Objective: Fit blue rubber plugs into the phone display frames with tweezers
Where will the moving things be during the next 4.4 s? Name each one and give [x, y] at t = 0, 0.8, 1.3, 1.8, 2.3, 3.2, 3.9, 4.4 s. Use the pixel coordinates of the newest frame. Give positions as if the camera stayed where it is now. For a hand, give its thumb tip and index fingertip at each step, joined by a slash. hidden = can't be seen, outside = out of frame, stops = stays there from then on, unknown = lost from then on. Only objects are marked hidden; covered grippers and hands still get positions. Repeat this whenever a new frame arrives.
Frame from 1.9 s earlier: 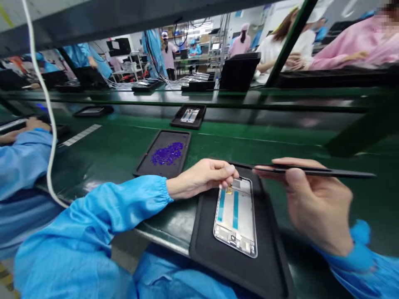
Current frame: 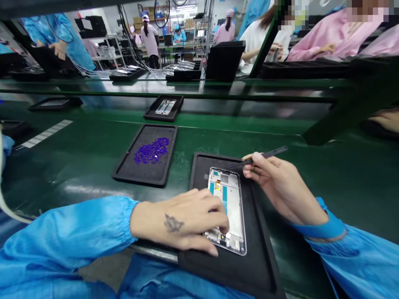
black tweezers: [262, 156] [242, 159] [242, 161] [244, 162] [242, 162] [243, 165] [256, 160] [297, 181]
silver phone display frame: [227, 209] [234, 211] [235, 211] [233, 211] [232, 209] [231, 209] [223, 210] [231, 200]
black foam tray: [229, 223] [229, 223] [229, 223] [229, 223] [229, 223] [229, 223] [229, 223] [229, 206]
left hand: [222, 251]/[221, 231] [224, 248]/[224, 235] [225, 253]/[224, 234] [220, 255]/[222, 223] [225, 256]/[222, 218] [226, 257]/[222, 218] [216, 273]/[207, 239] [202, 242]/[191, 229]
right hand: [251, 152]/[244, 160] [228, 161]/[228, 164] [228, 162]/[226, 166] [229, 164]/[226, 167] [229, 164]/[225, 170] [228, 166]/[224, 166] [236, 157]/[233, 155] [271, 177]/[262, 168]

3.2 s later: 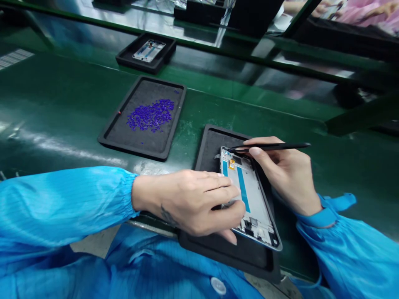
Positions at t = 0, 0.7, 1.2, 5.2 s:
black tweezers: [271, 147] [291, 143] [356, 179] [260, 159]
silver phone display frame: [249, 197] [233, 188] [224, 61] [224, 61]
black foam tray: [233, 203] [233, 203] [237, 187] [224, 64]
left hand: [239, 248]/[234, 204] [221, 256]/[211, 220] [204, 220]/[193, 207] [138, 87]/[137, 92]
right hand: [250, 145]/[243, 145] [264, 136]/[259, 133] [319, 170]/[309, 156] [249, 160]/[235, 160]

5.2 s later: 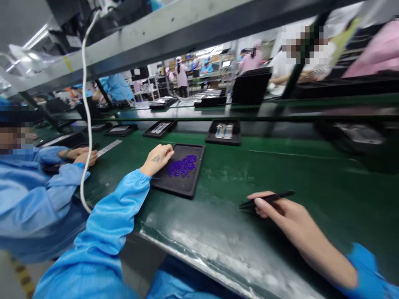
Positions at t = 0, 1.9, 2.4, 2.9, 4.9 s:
black tweezers: [268, 199] hidden hidden hidden [286, 183]
silver phone display frame: [360, 134] [355, 133] [344, 133] [337, 131] [257, 236]
black foam tray: [357, 135] [349, 135] [341, 136] [336, 136] [257, 249]
left hand: [173, 152]/[172, 155] [357, 163]/[362, 152] [357, 162]/[363, 153] [326, 153]/[330, 144] [189, 174]/[189, 176]

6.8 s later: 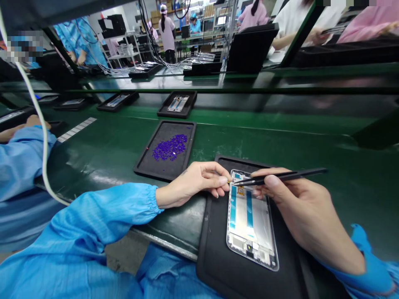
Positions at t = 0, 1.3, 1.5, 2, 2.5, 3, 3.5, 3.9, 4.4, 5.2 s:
black tweezers: [279, 177] [257, 181] [257, 182] [258, 182] [275, 175] [276, 174] [277, 175] [277, 176] [289, 156] [273, 162]
silver phone display frame: [251, 219] [251, 219] [251, 219] [251, 219] [251, 219] [251, 219] [251, 219] [251, 219] [251, 218] [263, 219]
small blue rubber plug: [231, 183] [226, 198] [225, 199] [226, 198] [233, 186] [232, 184] [232, 184] [232, 185] [248, 167] [238, 174]
left hand: [235, 182]/[230, 180] [231, 205]/[231, 193] [231, 206]/[232, 194] [235, 207]/[233, 193] [236, 187]/[239, 186] [237, 186]/[235, 190] [238, 188]/[235, 190] [238, 189]/[233, 192] [247, 248]/[251, 223] [255, 270]/[247, 223]
right hand: [262, 174]/[253, 174] [243, 181]/[239, 193] [242, 183]/[239, 194] [244, 183]/[241, 195] [262, 172]/[249, 174] [263, 172]/[252, 172] [258, 174]/[249, 175] [257, 175]/[248, 177] [271, 154]/[267, 157] [254, 162]/[254, 166]

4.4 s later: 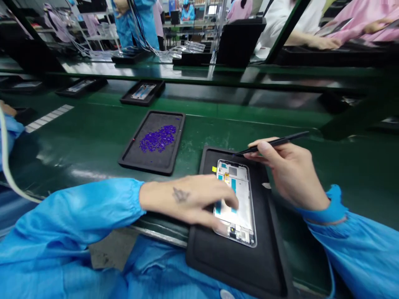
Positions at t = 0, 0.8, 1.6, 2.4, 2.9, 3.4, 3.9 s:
black tweezers: [272, 144] [257, 150] [258, 152] [254, 154] [256, 153] [253, 156] [260, 150]
small blue rubber plug: [234, 155] [225, 162] [224, 161] [223, 162] [223, 162] [221, 162] hidden
left hand: [232, 229]/[235, 206] [238, 247]/[232, 207] [236, 253]/[230, 208] [237, 253]/[231, 207] [239, 240]/[230, 206] [239, 242]/[230, 206] [231, 247]/[226, 217]
right hand: [256, 142]/[252, 145] [240, 151]/[240, 154] [240, 152]/[237, 154] [238, 154]/[234, 157] [239, 153]/[235, 155] [237, 155]/[234, 156] [242, 150]/[239, 151]

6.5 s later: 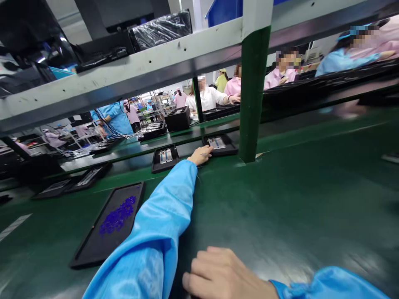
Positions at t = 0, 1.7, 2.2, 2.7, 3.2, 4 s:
black tweezers: hidden hidden hidden hidden [174, 190] [182, 201]
silver phone display frame: [217, 143] [183, 247] stops
black foam tray: [219, 145] [182, 254] stops
left hand: [214, 158]/[213, 152] [100, 217]/[103, 218] [114, 220]/[115, 221] [113, 219]/[115, 223] [140, 212]/[145, 216] [141, 211]/[150, 215]

